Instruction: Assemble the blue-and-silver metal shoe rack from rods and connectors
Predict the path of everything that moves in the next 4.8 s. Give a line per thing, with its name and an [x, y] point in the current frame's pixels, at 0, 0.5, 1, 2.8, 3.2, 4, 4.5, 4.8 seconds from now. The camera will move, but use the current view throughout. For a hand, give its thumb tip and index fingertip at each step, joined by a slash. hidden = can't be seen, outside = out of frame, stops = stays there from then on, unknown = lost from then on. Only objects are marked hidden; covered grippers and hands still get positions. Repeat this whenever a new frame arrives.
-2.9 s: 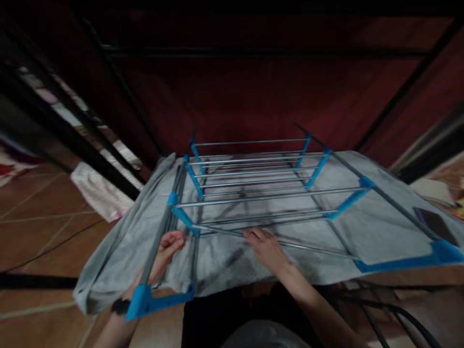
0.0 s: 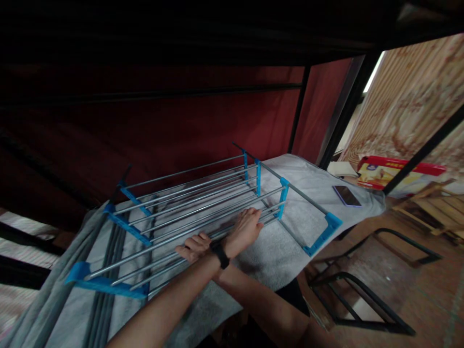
silver metal rod: [212, 222] [212, 222] [212, 222] [212, 222] [212, 222] [216, 231] [212, 228] [211, 226]
left hand: [262, 225]/[266, 217] [285, 207]/[279, 204] [286, 203]/[279, 204] [281, 211]/[274, 203] [238, 256]/[244, 245] [112, 302]/[92, 297] [94, 287]/[84, 275] [98, 288]/[93, 271]
right hand: [181, 259]/[180, 256] [179, 254]/[175, 252] [273, 235]/[264, 232] [281, 210]/[281, 199] [263, 231]/[256, 220] [186, 249]/[168, 253] [184, 246]/[163, 248] [185, 246]/[162, 250]

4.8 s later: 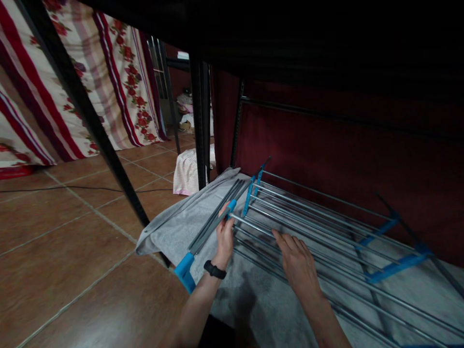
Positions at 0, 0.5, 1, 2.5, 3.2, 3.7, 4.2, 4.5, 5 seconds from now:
left hand: [231, 216]/[233, 205] [236, 214]/[234, 207] [235, 214]/[235, 208] [230, 214]/[234, 207] [268, 285]/[278, 281] [290, 286]/[302, 283] unknown
right hand: [287, 247]/[272, 232] [290, 247]/[274, 232] [288, 247]/[274, 231] [284, 243]/[274, 231] outside/[330, 338] outside outside/[364, 330] [343, 330]/[338, 313] [357, 320]/[361, 323]

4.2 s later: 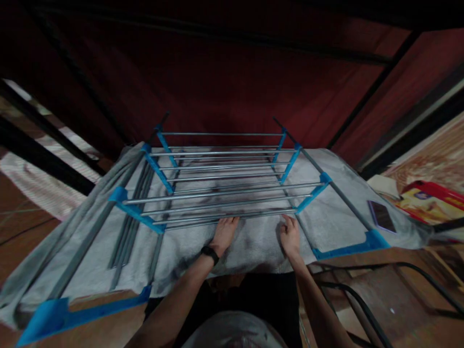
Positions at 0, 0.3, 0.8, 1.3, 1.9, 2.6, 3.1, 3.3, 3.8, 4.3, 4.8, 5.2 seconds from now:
silver metal rod: [231, 217] [234, 220] [232, 216] [231, 216] [230, 215] [234, 221] [236, 222] stops
right hand: [284, 226]/[281, 217] [271, 226]/[267, 218] [275, 215]/[277, 216] [277, 206]/[279, 208] [279, 204]/[281, 208] [245, 229]/[239, 223] [214, 229]/[206, 226] stops

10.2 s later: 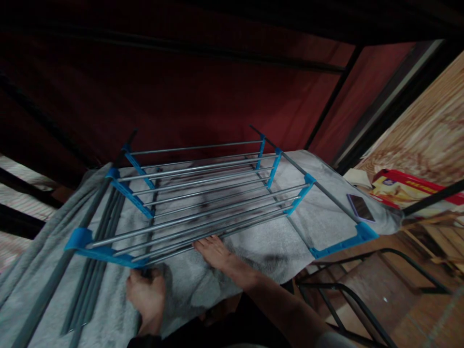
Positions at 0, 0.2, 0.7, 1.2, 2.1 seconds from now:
right hand: [197, 251]/[194, 250] [197, 251]/[193, 251] [198, 252]/[191, 250] [199, 250]/[193, 252] [209, 257]/[199, 251]

